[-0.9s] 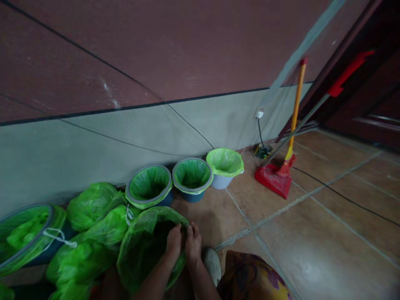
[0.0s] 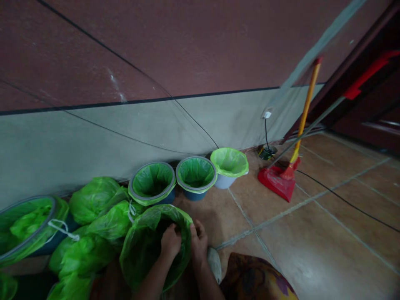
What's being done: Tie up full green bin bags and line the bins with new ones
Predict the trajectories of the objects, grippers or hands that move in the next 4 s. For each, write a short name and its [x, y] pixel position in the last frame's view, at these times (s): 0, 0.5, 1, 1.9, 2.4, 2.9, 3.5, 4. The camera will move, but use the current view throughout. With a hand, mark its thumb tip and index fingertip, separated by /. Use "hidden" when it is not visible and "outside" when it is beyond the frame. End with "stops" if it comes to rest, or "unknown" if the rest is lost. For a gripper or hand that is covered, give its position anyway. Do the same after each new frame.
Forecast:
left hand: [179, 230]/[181, 230] [187, 224]/[189, 228] [184, 225]/[188, 231] [181, 223]/[184, 228] [169, 209]/[175, 206] [154, 209]/[156, 214] [165, 207]/[166, 206] [146, 217]/[147, 202]
right hand: [193, 225]/[194, 221] [193, 225]/[192, 224] [200, 223]/[196, 226] [194, 209]/[194, 210] [183, 213]/[178, 211] [184, 219]/[183, 219] unknown

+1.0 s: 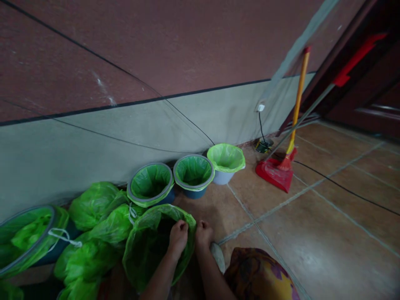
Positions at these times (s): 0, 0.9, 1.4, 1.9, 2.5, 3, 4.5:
bin lined with a green bag: [158, 247] [159, 249] [159, 250] [161, 249] [162, 250] [159, 252] [160, 258]
left hand: [184, 224]/[188, 229] [181, 222]/[184, 227] [168, 209]/[173, 205] [153, 211]/[155, 215] [164, 207]/[165, 207] [146, 219]/[146, 204] [159, 209]/[160, 215]
right hand: [200, 221]/[196, 223] [193, 207]/[193, 208] [182, 212]/[177, 210] [184, 218]/[183, 218] unknown

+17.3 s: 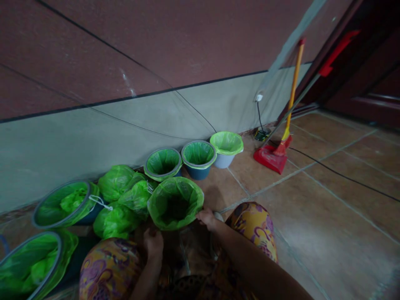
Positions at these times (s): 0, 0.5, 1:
left hand: [160, 229]/[157, 225] [183, 228]/[186, 223] [172, 228]/[177, 226]

